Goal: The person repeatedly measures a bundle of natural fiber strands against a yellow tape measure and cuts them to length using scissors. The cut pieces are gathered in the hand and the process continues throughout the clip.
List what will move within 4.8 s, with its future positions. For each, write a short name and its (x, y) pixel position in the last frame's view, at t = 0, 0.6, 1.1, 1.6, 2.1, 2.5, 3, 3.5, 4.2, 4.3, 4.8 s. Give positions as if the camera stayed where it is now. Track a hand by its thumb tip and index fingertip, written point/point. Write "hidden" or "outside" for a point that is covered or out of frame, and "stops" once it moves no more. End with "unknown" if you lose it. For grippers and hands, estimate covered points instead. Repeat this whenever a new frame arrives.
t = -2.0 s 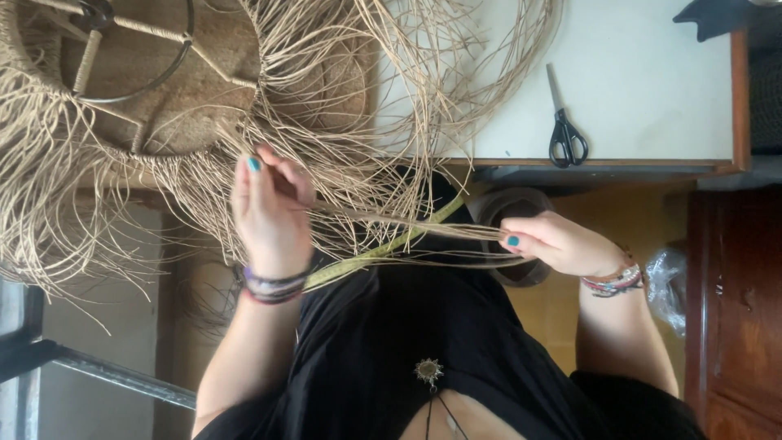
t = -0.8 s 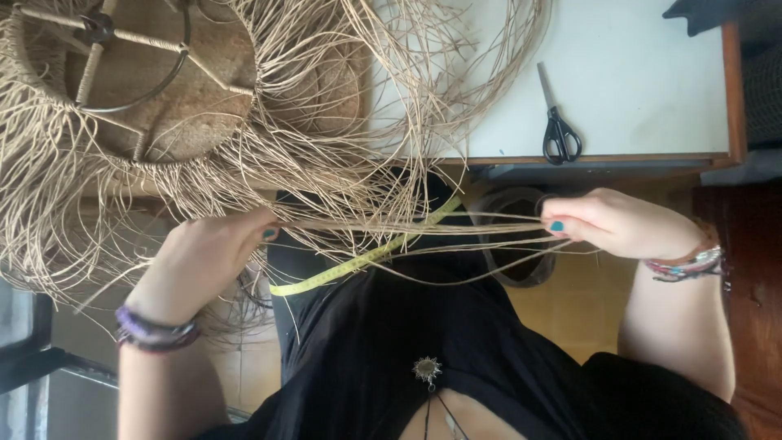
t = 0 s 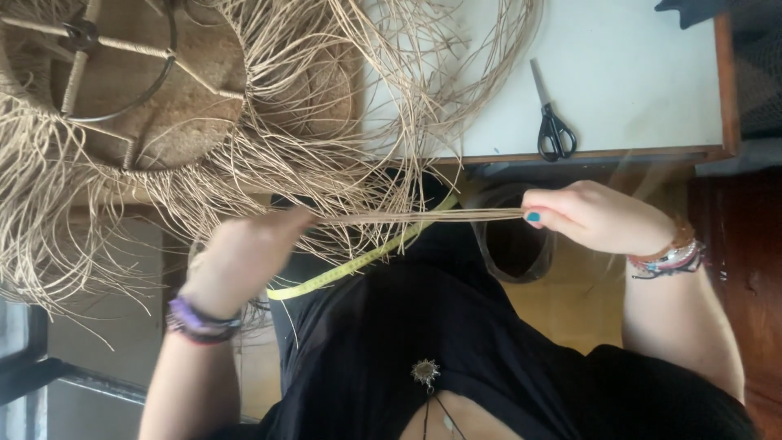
black-handled scissors: (549, 116) (549, 116) (549, 116) (549, 116) (548, 119) (556, 154) (467, 236) (474, 248) (544, 116) stops
bundle of tan fiber strands: (415, 216) (443, 231) (425, 225) (454, 238) (454, 203) (428, 206) (428, 233) (439, 256) (423, 224) (416, 205) (416, 180)
left hand: (287, 221)/(292, 221) (449, 247)/(441, 210) (321, 238)/(338, 230) (462, 253)/(447, 199) (438, 216)/(444, 226) (414, 213)/(424, 234) (416, 243)/(414, 252) (426, 257)/(426, 284) (415, 235)/(422, 261) (407, 218)/(423, 243) (412, 182)/(435, 183)
right hand: (535, 215)/(545, 229) (457, 232)/(460, 228) (538, 216)/(508, 203) (484, 232)/(462, 221) (552, 147)/(561, 122) (555, 192)/(561, 169) (469, 292)/(450, 253) (482, 286)/(472, 270) (508, 167)/(494, 166) (477, 203)/(461, 222) (429, 205)/(415, 207)

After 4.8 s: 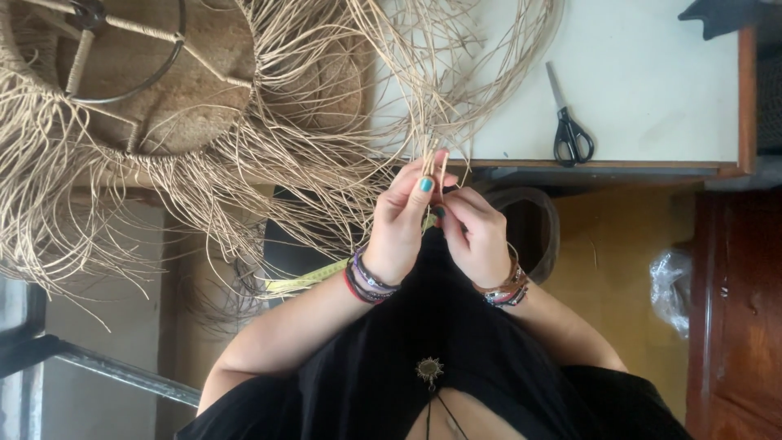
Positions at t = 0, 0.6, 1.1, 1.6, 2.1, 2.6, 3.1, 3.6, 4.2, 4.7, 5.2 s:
bundle of tan fiber strands: (435, 177) (440, 170) (373, 175) (429, 231) (458, 224) (404, 221) (451, 215) (433, 215) (458, 231) (449, 227) (471, 204)
left hand: (431, 179)/(455, 181) (435, 178)/(457, 190) (245, 115)/(264, 118) (354, 231)/(356, 206) (452, 220)/(448, 196) (300, 209)/(305, 207) (304, 241)/(299, 174) (365, 230)/(379, 215) (455, 251)/(457, 196) (379, 241)/(386, 235) (454, 218)/(463, 223)
right hand: (446, 202)/(431, 204) (440, 204)/(427, 199) (480, 227)/(488, 251) (485, 224)/(462, 217) (469, 222)/(460, 221) (531, 230)/(542, 242) (530, 231)/(539, 241) (529, 223)/(501, 203) (470, 232)/(450, 220) (538, 220)/(513, 215) (526, 178)/(511, 164)

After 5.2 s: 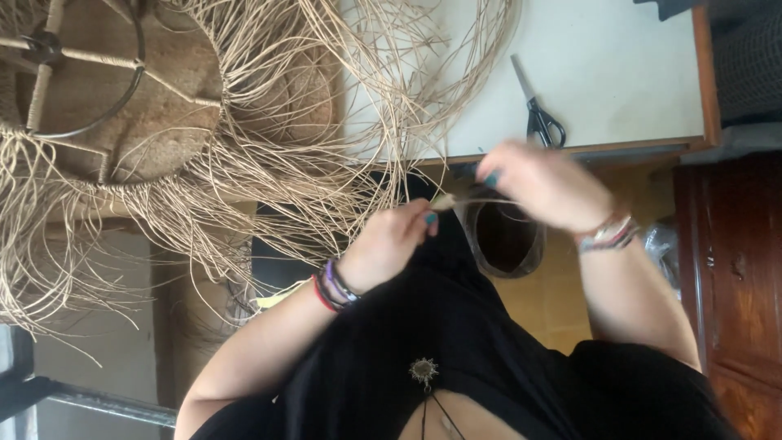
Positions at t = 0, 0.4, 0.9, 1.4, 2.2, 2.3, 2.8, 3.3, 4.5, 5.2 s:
black-handled scissors: (535, 110) (534, 118) (493, 239) (449, 229) (540, 106) (533, 110) stops
bundle of tan fiber strands: (442, 203) (415, 198) (396, 189) (419, 216) (425, 241) (426, 246) (364, 153) (395, 160) (345, 193) (351, 259)
left hand: (427, 218)/(437, 222) (406, 207)/(416, 226) (389, 201)/(399, 219) (413, 226)/(420, 240) (419, 245)/(422, 269) (418, 247)/(421, 273) (368, 162)/(391, 171) (393, 166)/(418, 165) (153, 137)/(173, 130) (421, 235)/(431, 202)
right hand: (495, 172)/(479, 159) (540, 157)/(550, 124) (512, 274)/(489, 244) (445, 262)/(441, 238) (546, 131)/(552, 115) (529, 133)/(526, 123) (443, 204)/(433, 209) (405, 199)/(402, 212) (467, 220)/(475, 240) (445, 232)/(455, 245)

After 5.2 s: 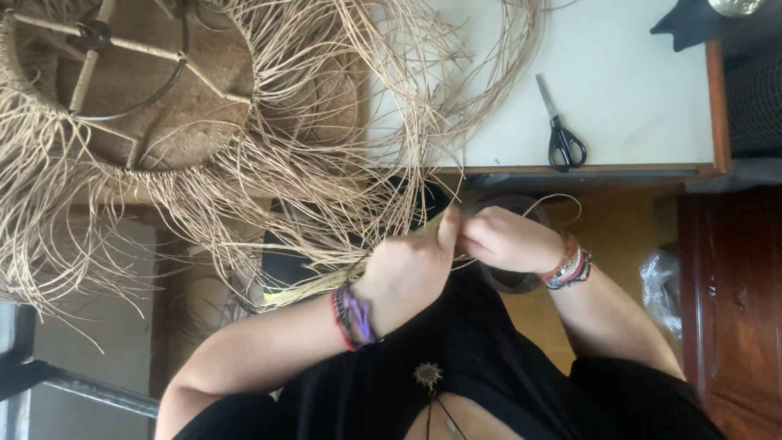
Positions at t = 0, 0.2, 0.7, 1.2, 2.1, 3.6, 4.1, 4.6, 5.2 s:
black-handled scissors: (557, 128) (557, 128) (557, 128) (557, 128) (557, 128) (556, 129) (579, 159) (468, 221) (469, 217)
bundle of tan fiber strands: (367, 259) (428, 250) (380, 226) (442, 243) (365, 263) (443, 193) (416, 201) (423, 205) (422, 203)
left hand: (438, 239)/(450, 208) (379, 255)/(397, 249) (220, 253)/(231, 238) (424, 250)/(429, 235) (453, 267)/(451, 201) (428, 209)/(425, 230) (390, 210)/(395, 212) (403, 221)/(405, 216) (417, 216)/(424, 230)
right hand: (459, 239)/(468, 252) (480, 244)/(479, 249) (523, 235)/(527, 245) (464, 247)/(446, 240) (460, 239)/(447, 227) (563, 156)/(571, 135) (577, 184)/(579, 164) (464, 265)/(446, 233) (469, 249)/(450, 236)

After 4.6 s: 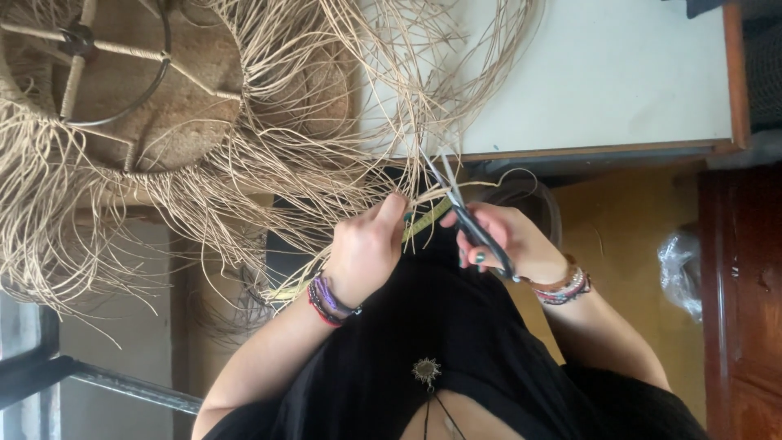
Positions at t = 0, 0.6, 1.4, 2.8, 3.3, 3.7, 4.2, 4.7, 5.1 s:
black-handled scissors: (464, 215) (466, 212) (577, 116) (583, 102) stops
bundle of tan fiber strands: (422, 198) (420, 197) (414, 213) (398, 236) (406, 165) (438, 63) (458, 182) (461, 183) (415, 77)
left hand: (401, 215)/(404, 210) (414, 210)/(422, 224) (412, 230)/(412, 255) (456, 154)/(476, 163) (303, 238)/(317, 253) (436, 125)/(452, 141) (459, 102)/(473, 78) (388, 258)/(385, 235) (365, 110)/(396, 128)
right hand: (466, 258)/(448, 226) (469, 243)/(451, 229) (565, 140)/(596, 124) (436, 210)/(442, 211) (586, 117)/(562, 148) (503, 170)/(477, 174) (429, 179)/(451, 206) (516, 127)/(508, 141) (573, 128)/(541, 130)

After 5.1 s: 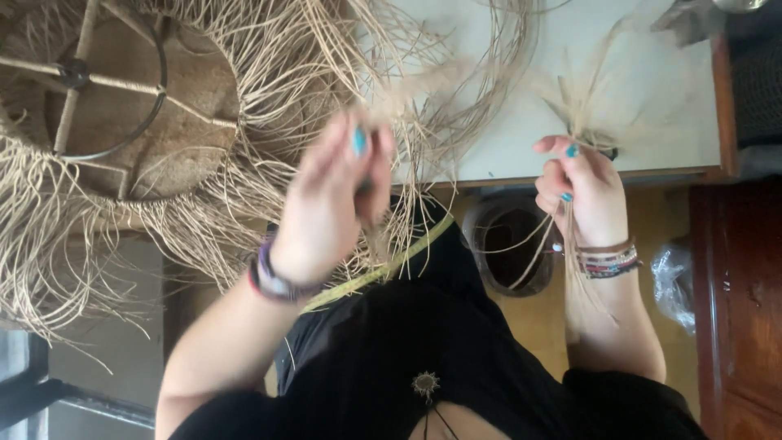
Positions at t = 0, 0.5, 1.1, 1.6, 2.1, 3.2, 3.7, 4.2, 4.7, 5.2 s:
bundle of tan fiber strands: (409, 98) (380, 51) hidden hidden hidden hidden hidden hidden hidden hidden
yellow tape measure: (381, 271) (381, 271) (381, 271) (350, 237) (348, 247) (386, 281) (389, 277) (382, 268) (362, 253) (338, 238)
left hand: (361, 132)/(391, 149) outside (361, 147)/(382, 105) (313, 251)/(314, 247) (330, 264)/(335, 260) (337, 307)/(348, 298) (362, 298)/(377, 285) (357, 284)/(371, 276) (322, 248)/(328, 243) (330, 244)/(329, 228)
right hand: (563, 146)/(533, 147) (525, 107)/(509, 117) (506, 128)/(513, 131) (410, 210)/(404, 217) (387, 220)/(378, 227) (408, 227)/(399, 235) (388, 239)/(369, 240) (391, 236)/(376, 234) (374, 232)/(363, 242) (355, 241)/(348, 237)

